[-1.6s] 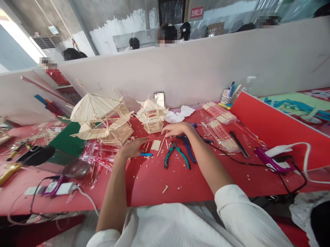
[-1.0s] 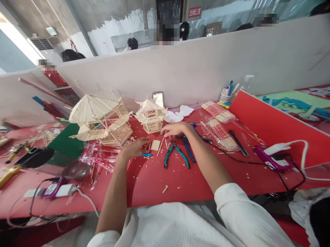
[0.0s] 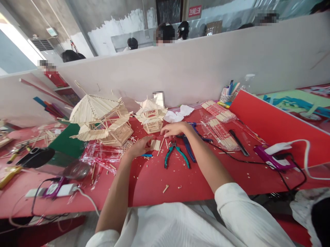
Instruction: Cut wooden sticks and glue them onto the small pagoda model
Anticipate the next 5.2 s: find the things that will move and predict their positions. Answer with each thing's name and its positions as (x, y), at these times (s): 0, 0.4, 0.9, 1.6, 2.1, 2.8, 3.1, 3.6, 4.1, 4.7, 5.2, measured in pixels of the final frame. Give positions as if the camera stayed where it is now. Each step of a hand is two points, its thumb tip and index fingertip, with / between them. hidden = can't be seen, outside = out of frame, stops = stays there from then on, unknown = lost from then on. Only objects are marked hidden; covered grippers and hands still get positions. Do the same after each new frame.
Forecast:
long thin wooden stick: (161, 145) (161, 145) (161, 145) (159, 147) (158, 137) (155, 140) (162, 151) (154, 149) (158, 149) (153, 147) (152, 145)
left hand: (152, 149)/(156, 137) (151, 149)/(154, 136) (150, 149)/(153, 137) (151, 150)/(155, 139) (151, 140)/(153, 139) (146, 131)/(149, 134) (154, 136)/(157, 135) (147, 131)/(146, 132) (155, 139)/(154, 136) (153, 134)/(155, 137) (152, 133)/(154, 134)
right hand: (165, 137)/(161, 136) (165, 138)/(161, 136) (166, 138)/(161, 136) (165, 141)/(163, 142) (163, 136)/(164, 138) (159, 146)/(160, 147) (153, 145)/(153, 148) (149, 150)/(152, 152) (151, 143)/(154, 141) (149, 147)/(154, 145) (149, 148)/(154, 145)

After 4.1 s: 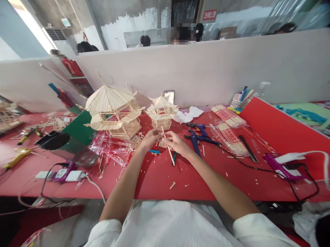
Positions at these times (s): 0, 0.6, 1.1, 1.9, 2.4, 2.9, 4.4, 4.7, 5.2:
long thin wooden stick: (168, 145) (163, 143) (161, 141) (162, 147) (157, 145) stops
dark blue cutting pliers: (196, 139) (196, 139) (196, 139) (197, 142) (200, 142) (206, 124) (187, 120) (188, 120) (182, 131)
left hand: (166, 135)/(164, 132) (163, 130)/(164, 134) (163, 129)/(163, 131) (164, 135)/(165, 129) (166, 135)/(167, 125) (166, 135)/(168, 127) (167, 133)/(168, 128) (165, 133)/(166, 128) (165, 130)/(165, 128)
right hand: (162, 139)/(164, 138) (159, 142)/(163, 141) (159, 143)/(163, 142) (190, 145)/(194, 134) (192, 139)/(195, 138) (208, 115)/(207, 121) (190, 119)/(184, 125) (189, 119)/(185, 127) (182, 133)/(182, 133)

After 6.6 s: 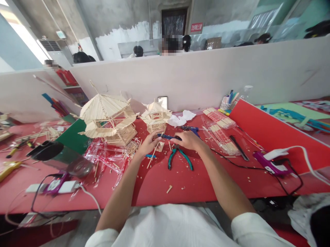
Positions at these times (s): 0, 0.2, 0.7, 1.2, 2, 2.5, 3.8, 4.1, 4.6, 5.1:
left hand: (162, 138)/(164, 130) (162, 139)/(164, 131) (162, 141)/(165, 133) (162, 140)/(164, 133) (162, 140)/(161, 133) (161, 140)/(162, 134) (161, 140)/(163, 132) (161, 140)/(163, 133) (160, 135)/(157, 125) (158, 134)/(155, 124)
right hand: (171, 140)/(176, 141) (171, 140)/(176, 141) (170, 141)/(175, 141) (170, 141)/(176, 142) (170, 140)/(175, 142) (169, 141)/(175, 142) (169, 141)/(174, 142) (169, 141)/(173, 142) (167, 136)/(172, 141) (165, 137)/(170, 141)

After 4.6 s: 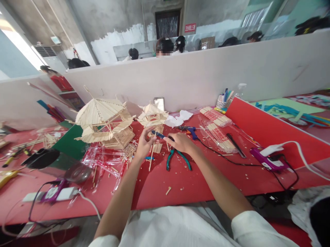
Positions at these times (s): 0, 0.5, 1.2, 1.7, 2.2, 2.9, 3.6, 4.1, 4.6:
long thin wooden stick: (152, 153) (151, 151) (147, 155) (146, 158) (146, 158) (140, 157) (136, 157) (140, 155) (140, 154)
dark blue cutting pliers: (163, 137) (162, 137) (162, 140) (160, 141) (161, 141) (160, 143) (167, 133) stops
left hand: (157, 137)/(154, 127) (155, 136)/(152, 126) (156, 141)/(157, 133) (156, 143)/(158, 136) (156, 143)/(159, 136) (150, 144)/(150, 133) (125, 145)/(125, 145) stops
right hand: (164, 138)/(170, 142) (162, 138)/(167, 143) (163, 142)/(169, 143) (162, 144)/(168, 145) (162, 143)/(167, 145) (161, 145)/(167, 145) (167, 135)/(170, 137) stops

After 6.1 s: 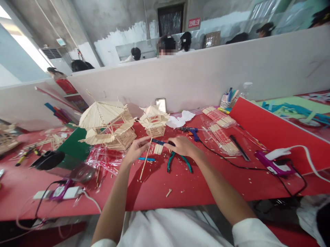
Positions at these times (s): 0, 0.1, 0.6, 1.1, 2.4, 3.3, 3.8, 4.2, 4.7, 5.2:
long thin wooden stick: (146, 158) (145, 159) (145, 157) (143, 160) (142, 160) (136, 162) (143, 160) stops
dark blue cutting pliers: (163, 143) (164, 143) (162, 141) (160, 142) (159, 143) (161, 143) (177, 136) (179, 139) (180, 141) (180, 142)
left hand: (151, 145)/(153, 136) (152, 145)/(154, 135) (153, 145)/(155, 134) (154, 145)/(156, 139) (151, 146)/(157, 140) (150, 145)/(153, 139) (147, 143)/(150, 142) (151, 137)/(150, 136) (152, 134)/(147, 133) (152, 133)/(149, 133)
right hand: (163, 144)/(170, 148) (163, 144)/(170, 147) (163, 143)/(170, 146) (162, 144)/(169, 146) (160, 145)/(166, 146) (162, 144)/(171, 145) (174, 140)/(179, 135) (177, 141)/(181, 135) stops

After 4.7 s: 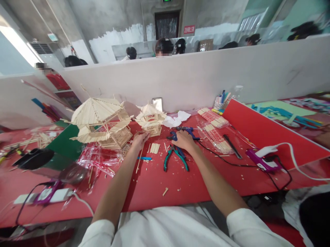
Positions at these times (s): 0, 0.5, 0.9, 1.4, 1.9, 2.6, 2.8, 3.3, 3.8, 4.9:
dark blue cutting pliers: (176, 140) (176, 141) (177, 142) (177, 142) (178, 143) (177, 142) (177, 142) (184, 137) stops
short wooden stick piece: hidden hidden hidden hidden hidden hidden hidden (156, 140) (157, 140) (150, 147)
left hand: (149, 133)/(144, 132) (148, 132)/(145, 132) (147, 133)/(144, 132) (144, 135)/(147, 131) (145, 133)/(147, 131) (143, 133)/(143, 130) (142, 135)/(143, 133) (160, 141)/(159, 141) (161, 142)/(160, 138) (148, 146)/(147, 145)
right hand: (173, 141)/(176, 136) (173, 141)/(177, 136) (174, 141)/(177, 135) (173, 140)/(177, 135) (173, 140)/(177, 135) (173, 139)/(176, 134) (171, 136)/(172, 133) (157, 141)/(157, 140) (160, 140)/(160, 141) (161, 140)/(161, 142)

